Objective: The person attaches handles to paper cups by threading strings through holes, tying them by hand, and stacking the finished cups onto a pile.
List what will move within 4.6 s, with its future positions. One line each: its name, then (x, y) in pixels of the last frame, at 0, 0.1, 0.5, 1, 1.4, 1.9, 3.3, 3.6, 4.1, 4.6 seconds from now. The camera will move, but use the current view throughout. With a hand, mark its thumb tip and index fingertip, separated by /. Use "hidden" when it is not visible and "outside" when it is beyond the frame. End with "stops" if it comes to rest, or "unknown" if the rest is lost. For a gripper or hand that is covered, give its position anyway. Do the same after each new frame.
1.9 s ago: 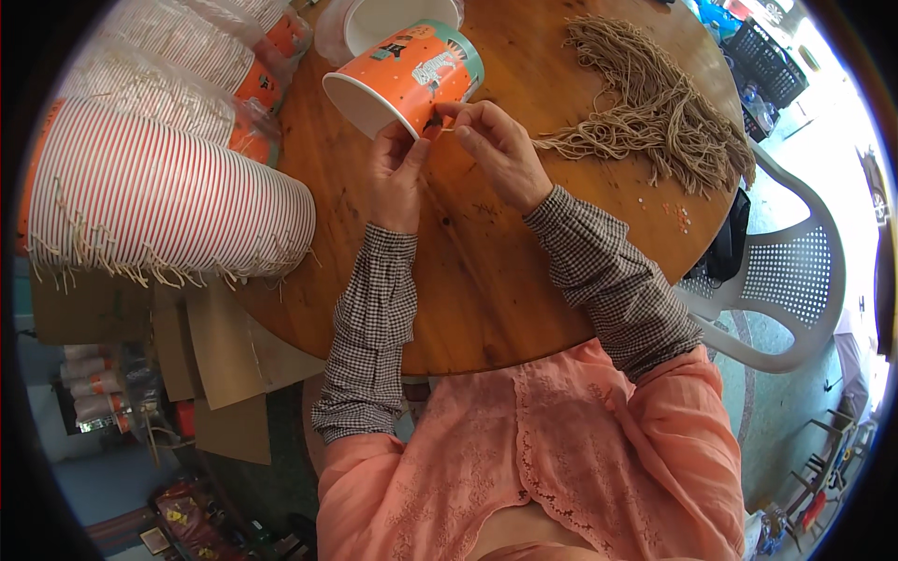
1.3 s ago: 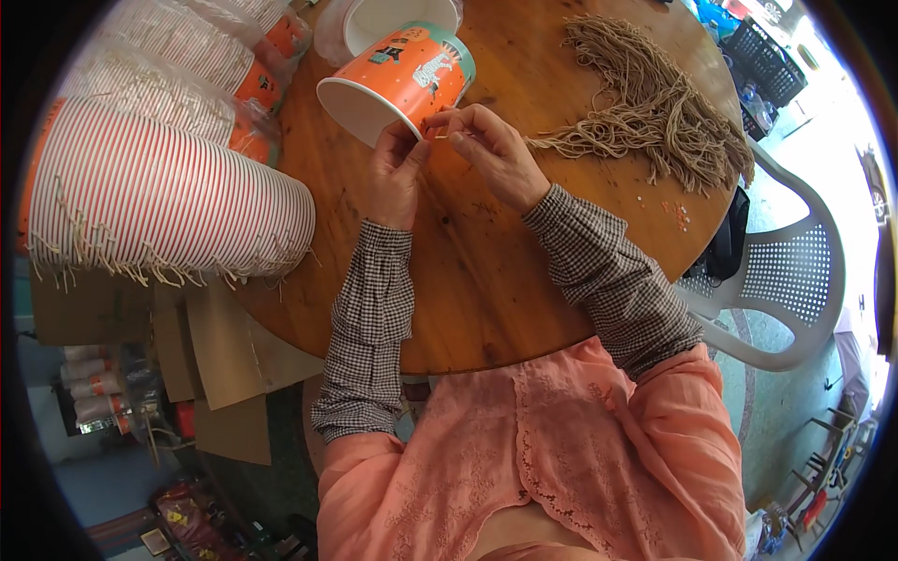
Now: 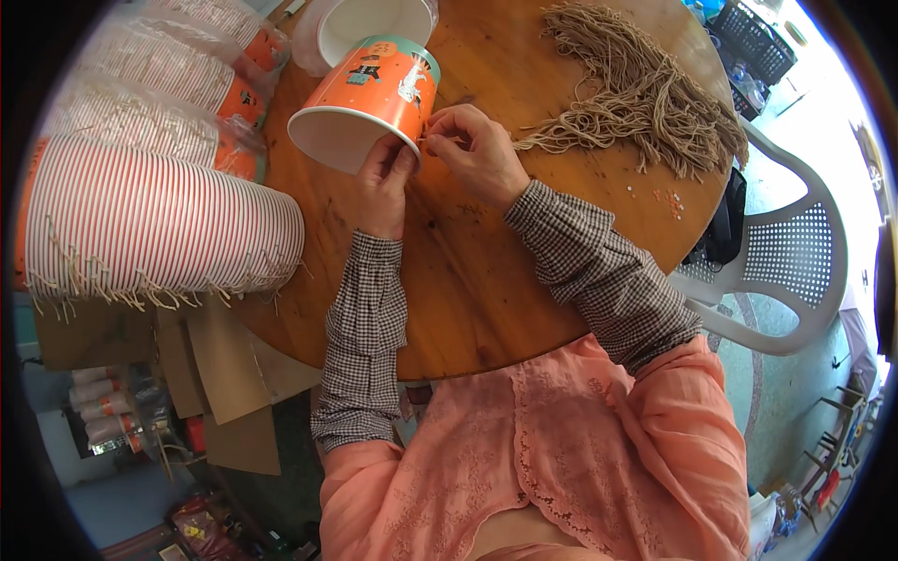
orange printed paper cup: (366, 104) (367, 105) (361, 110) (352, 113) (360, 115) (362, 114) (351, 166) (356, 162) (360, 161) (356, 167)
piece of tan twine: (427, 140) (427, 141) (430, 144) (503, 112) (496, 146) (527, 132) (531, 120) (541, 114) (544, 127) (483, 134)
left hand: (408, 144)/(414, 136) (409, 145)/(416, 137) (413, 145)/(416, 142) (382, 146)/(383, 146) (383, 148)/(384, 148) (384, 147)/(385, 148) (435, 150)/(438, 141) (422, 148)/(428, 143) (430, 150)/(438, 143) (433, 150)/(436, 151)
right hand: (434, 138)/(438, 136) (432, 141)/(436, 137) (436, 142)/(438, 134) (605, 77)/(604, 66) (582, 103)/(566, 83) (428, 166)/(434, 140) (451, 145)/(449, 135) (449, 136)/(453, 124) (449, 154)/(451, 144) (464, 128)/(466, 119)

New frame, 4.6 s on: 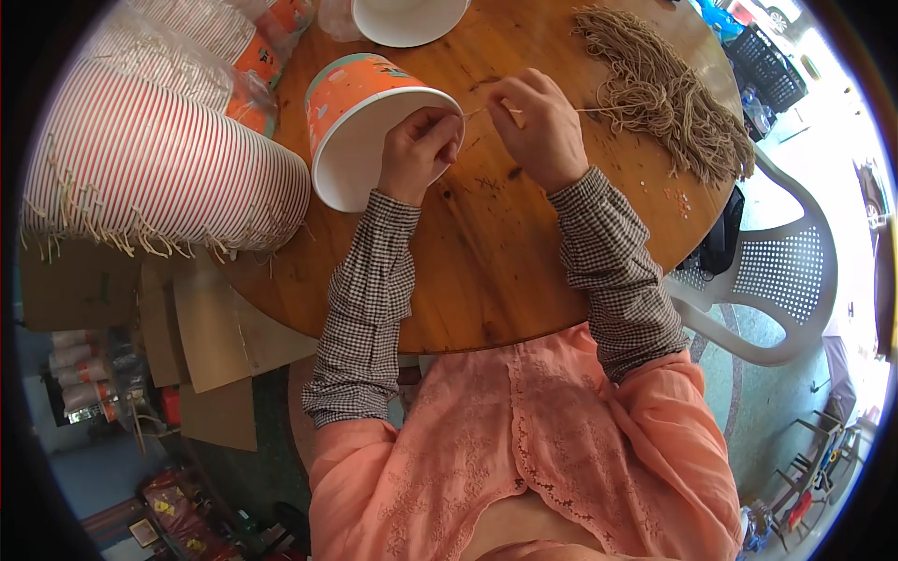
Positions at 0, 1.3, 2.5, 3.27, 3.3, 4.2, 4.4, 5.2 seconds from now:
orange printed paper cup: (377, 128) (380, 128) (369, 137) (375, 131) (375, 131) (367, 138) (362, 142) (377, 137)
piece of tan twine: (512, 111) (576, 132) (580, 127) (571, 126) (571, 126) (465, 114) (467, 114) (569, 132)
left hand: (459, 120)/(461, 122) (455, 114)/(465, 108) (465, 116)/(460, 112) (446, 113)/(455, 120) (446, 112)/(455, 119) (441, 108)/(443, 104) (431, 106)/(438, 107) (470, 128)/(484, 126)
right hand: (496, 101)/(498, 93) (479, 121)/(474, 105) (482, 115)/(482, 109) (472, 120)/(468, 113) (473, 121)/(467, 112) (482, 113)/(485, 114) (484, 109)/(489, 113) (484, 103)/(487, 118)

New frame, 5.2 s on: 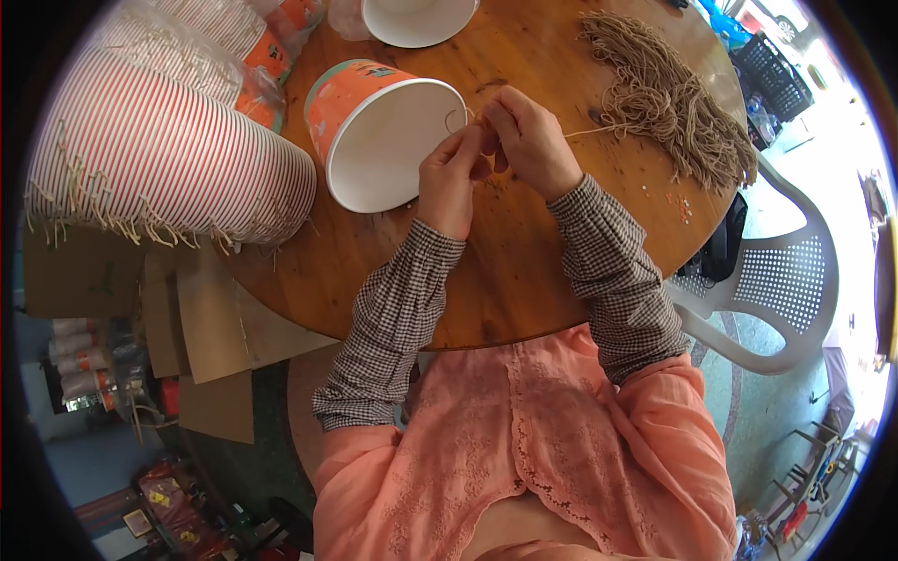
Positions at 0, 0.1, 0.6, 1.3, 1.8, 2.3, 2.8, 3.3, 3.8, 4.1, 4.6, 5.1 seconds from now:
orange printed paper cup: (384, 135) (384, 134) (383, 135) (434, 61) (433, 68) (404, 69) (379, 60) (385, 65) (402, 71) (399, 65) (397, 60) (413, 67)
piece of tan twine: (572, 135) (568, 135) (566, 145) (481, 208) (514, 44) (460, 97) (436, 153) (451, 127) (462, 147) (451, 137) (445, 128) (461, 89)
left hand: (476, 129)/(490, 128) (472, 129)/(486, 124) (480, 128)/(485, 126) (445, 121)/(451, 128) (370, 110)/(365, 108) (349, 107)/(346, 102) (392, 113)/(430, 121) (414, 116)/(454, 150) (453, 141)/(459, 159) (444, 133)/(447, 150) (437, 128)/(429, 129) (414, 100)/(413, 93)
right hand: (490, 104)/(493, 120) (481, 113)/(487, 122) (486, 156)/(479, 132) (513, 260)/(499, 252) (586, 45)/(561, 22) (464, 112)/(459, 113) (458, 139)/(453, 135) (473, 113)/(474, 110) (470, 130)/(459, 133) (464, 133)/(467, 138) (458, 132)/(466, 129) (473, 98)/(470, 98)

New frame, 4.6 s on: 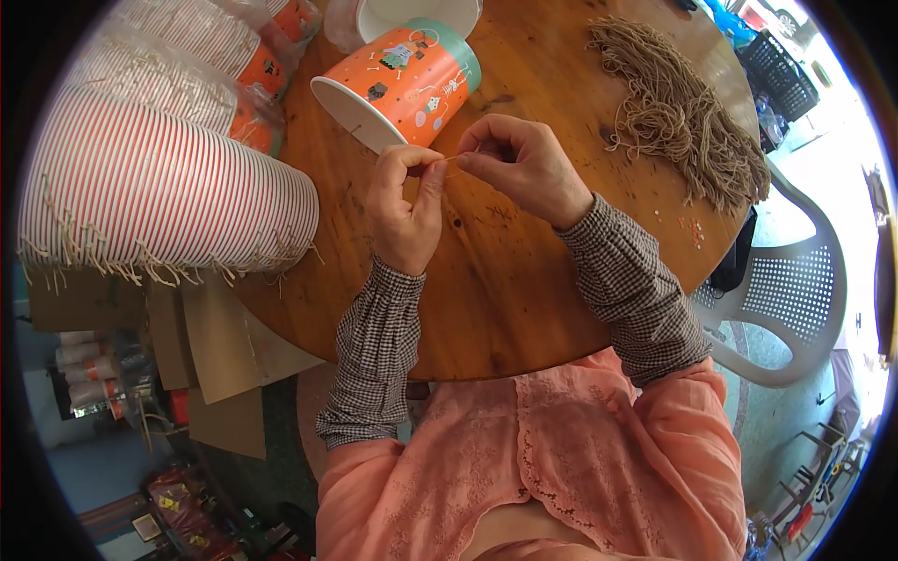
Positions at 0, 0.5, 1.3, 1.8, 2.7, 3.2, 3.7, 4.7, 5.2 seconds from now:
orange printed paper cup: (397, 84) (414, 89) (426, 91) (422, 85) (425, 81) (429, 73) (424, 73) (444, 73) (403, 104)
piece of tan twine: (450, 158) (467, 116) (456, 126) (447, 139) (444, 153) (444, 149) (430, 142) (438, 161) (448, 88)
left hand: (442, 159)/(434, 159) (416, 127)/(416, 116) (420, 143)/(427, 127) (428, 142)/(427, 123) (435, 147)/(431, 144) (442, 142)/(444, 141) (436, 138)/(437, 135) (416, 151)/(415, 149) (430, 108)/(411, 99)
right hand: (465, 163)/(473, 159) (480, 127)/(477, 126) (470, 134)/(473, 128) (467, 145)/(472, 135) (458, 156)/(462, 144) (462, 153)/(450, 146) (465, 162)/(435, 138) (457, 171)/(453, 154) (462, 77)/(465, 84)

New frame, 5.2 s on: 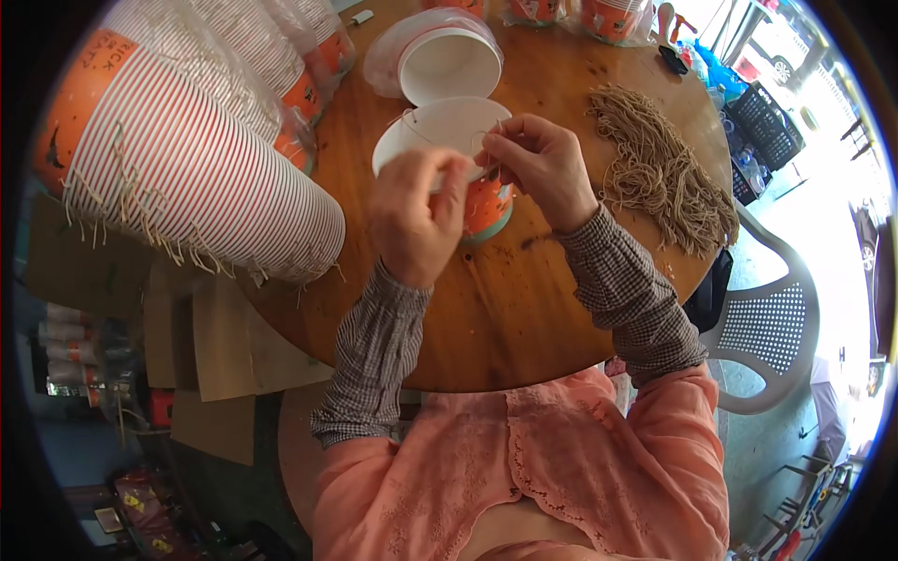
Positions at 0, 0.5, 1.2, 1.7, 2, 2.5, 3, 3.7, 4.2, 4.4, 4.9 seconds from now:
orange printed paper cup: (446, 154) (485, 146) (525, 161) (543, 192) (535, 190) (539, 190) (545, 193) (542, 182) (547, 183) stops
piece of tan twine: (481, 147) (508, 184) (538, 203) (546, 192) (547, 194) (534, 193) (534, 198) (548, 186) (558, 175) (570, 170) (570, 175)
left hand: (469, 161)/(456, 153) (513, 190)/(505, 179) (521, 197)/(521, 204) (498, 186)/(506, 179) (517, 231)/(518, 212) (521, 248)/(517, 223) (511, 267)/(504, 266) (502, 239)/(514, 225) (505, 240)/(516, 237) (504, 234)/(513, 229) (506, 225)/(504, 217)
right hand: (491, 139)/(491, 144) (520, 175)/(518, 170) (561, 198)/(569, 190) (556, 210)/(560, 205) (579, 221)/(583, 210) (557, 259)/(571, 244) (549, 256)/(562, 246) (531, 261)/(537, 247) (540, 226)/(530, 199) (531, 240)/(527, 218) (531, 235)/(535, 226)

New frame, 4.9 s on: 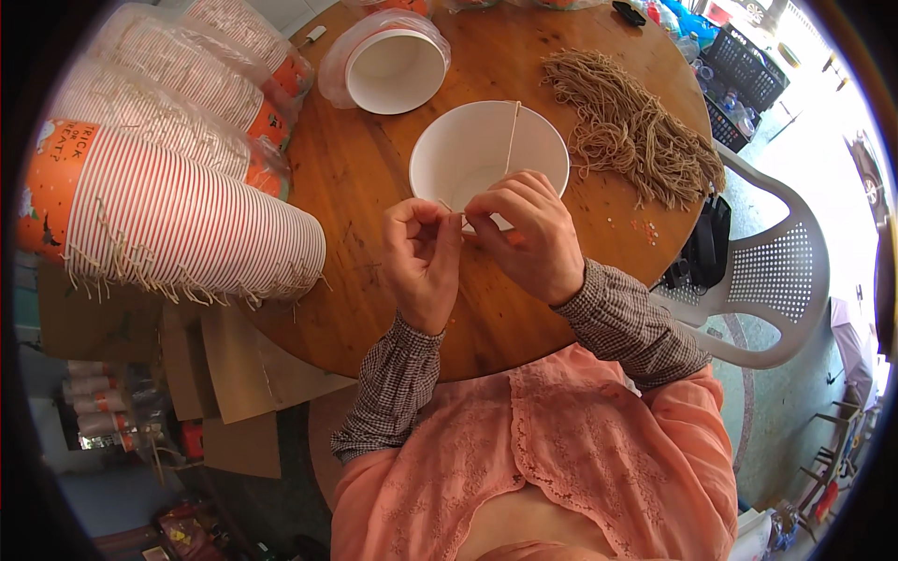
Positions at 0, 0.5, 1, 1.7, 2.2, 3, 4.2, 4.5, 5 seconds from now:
orange printed paper cup: (488, 161) (490, 162) (491, 163) (488, 168) (485, 170) (490, 177) (472, 158) (463, 144) (97, 86)
piece of tan twine: (509, 151) (508, 150) (496, 154) (504, 157) (469, 209) (514, 133) (488, 227) (460, 86) hidden
left hand: (453, 214)/(452, 207) (455, 218)/(454, 211) (434, 212)/(449, 209) (452, 226)/(453, 222) (461, 243)/(457, 242) (472, 204)/(463, 206) (457, 221)/(450, 213) (521, 198)/(510, 184) unknown
right hand: (481, 219)/(480, 210) (481, 217)/(478, 207) (472, 224)/(471, 207) (486, 204)/(487, 197) (486, 190)/(489, 185) (467, 192)/(464, 165) (542, 249)/(535, 228) (529, 270)/(515, 247) (544, 251)/(536, 242)

